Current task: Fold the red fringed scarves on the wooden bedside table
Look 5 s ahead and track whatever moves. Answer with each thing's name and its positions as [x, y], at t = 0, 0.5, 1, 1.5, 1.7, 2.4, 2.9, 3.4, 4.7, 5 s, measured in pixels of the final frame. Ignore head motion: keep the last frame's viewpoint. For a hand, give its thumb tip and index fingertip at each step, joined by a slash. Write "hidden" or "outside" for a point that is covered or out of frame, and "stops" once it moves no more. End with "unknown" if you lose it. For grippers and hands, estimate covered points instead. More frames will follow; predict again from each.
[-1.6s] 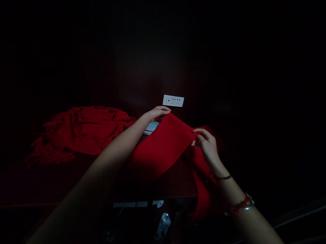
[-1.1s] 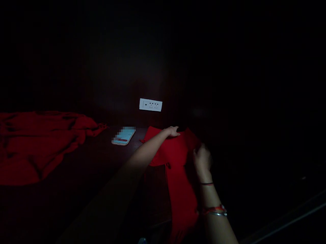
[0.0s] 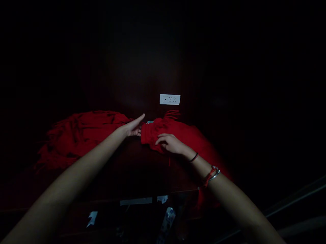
red fringed scarf: [166, 136] [155, 142] [154, 140] [147, 151] [147, 151] [146, 134] [149, 139] [153, 122] [149, 135] [157, 140]
left hand: [145, 116]/[147, 121] [145, 139]/[135, 127] [140, 143]/[128, 124] [96, 155]/[105, 137] [128, 166]/[134, 144] [129, 137]/[132, 132] [126, 128]/[127, 130] [132, 105]/[131, 105] [156, 140]/[156, 144] [163, 146]/[159, 146]
right hand: [166, 142]/[157, 142] [168, 144]/[167, 133] [165, 122]/[163, 119] [196, 140]/[194, 133] [166, 157]/[159, 143] [166, 129]/[159, 125] unknown

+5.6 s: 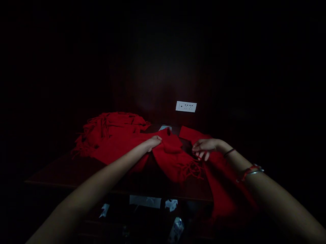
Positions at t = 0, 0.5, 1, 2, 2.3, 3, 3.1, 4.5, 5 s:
red fringed scarf: [167, 152] [162, 155] [165, 156] [166, 158] [163, 158] [163, 161] [165, 160] [177, 167] [177, 166]
left hand: [162, 142]/[164, 141] [160, 151]/[161, 142] [162, 153]/[160, 147] [166, 149]/[161, 146] [162, 152]/[163, 151] [158, 157]/[162, 148] [162, 151]/[166, 147] [167, 145]/[168, 142] [172, 135]/[170, 132]
right hand: [193, 151]/[194, 154] [183, 140]/[182, 138] [178, 143]/[181, 138] [180, 153]/[179, 147] [178, 155]/[179, 147] [183, 149]/[183, 149] [186, 143]/[187, 144] [175, 170]/[170, 159] [177, 148]/[177, 143]

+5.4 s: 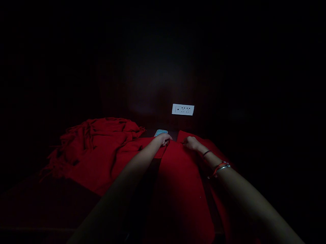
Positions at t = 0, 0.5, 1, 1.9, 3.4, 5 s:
red fringed scarf: [176, 173] [176, 171] [173, 178] [153, 168] [161, 170] [158, 147]
right hand: [185, 144]/[183, 144] [183, 145]/[182, 140] [170, 154]/[174, 147] [141, 153]/[136, 138] [167, 150]/[167, 145] [177, 131]/[168, 126]

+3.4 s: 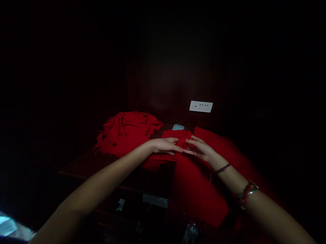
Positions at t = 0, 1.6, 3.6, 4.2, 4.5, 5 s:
red fringed scarf: [181, 156] [181, 136] [196, 156] [192, 156] [192, 158] [189, 156]
left hand: [181, 146]/[184, 143] [168, 115]/[169, 124] [172, 139]/[168, 132] [169, 146]/[172, 145] [167, 138]/[166, 139] [158, 135]/[159, 135]
right hand: [187, 141]/[186, 136] [197, 124]/[189, 120] [210, 143]/[212, 143] [192, 147]/[189, 148] [193, 159]/[193, 162] [179, 147]/[175, 147]

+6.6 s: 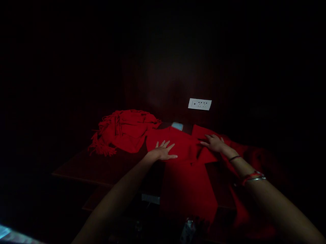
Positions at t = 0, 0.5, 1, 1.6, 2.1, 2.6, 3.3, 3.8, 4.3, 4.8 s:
red fringed scarf: [186, 156] [191, 156] [190, 154] [181, 154] [185, 156] [183, 154] [189, 150] [185, 154] [181, 155] [177, 156]
left hand: [177, 156]/[174, 143] [176, 150]/[173, 139] [176, 150]/[172, 140] [168, 150]/[167, 141] [176, 150]/[175, 140] [170, 148]/[168, 140] [177, 152]/[176, 143] unknown
right hand: [200, 142]/[202, 136] [228, 130]/[224, 132] [205, 139]/[203, 138] [196, 148]/[197, 145] [211, 146]/[211, 144] [220, 158]/[219, 158] [231, 152]/[231, 151] [235, 150]/[233, 150] unknown

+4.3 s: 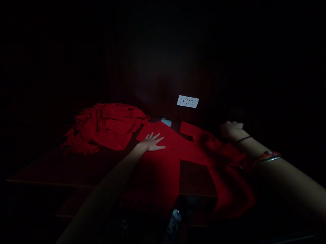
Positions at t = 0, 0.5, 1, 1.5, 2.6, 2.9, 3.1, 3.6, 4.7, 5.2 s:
red fringed scarf: [169, 151] [165, 152] [161, 150] [161, 152] [162, 147] [163, 146] [166, 144] [165, 147] stops

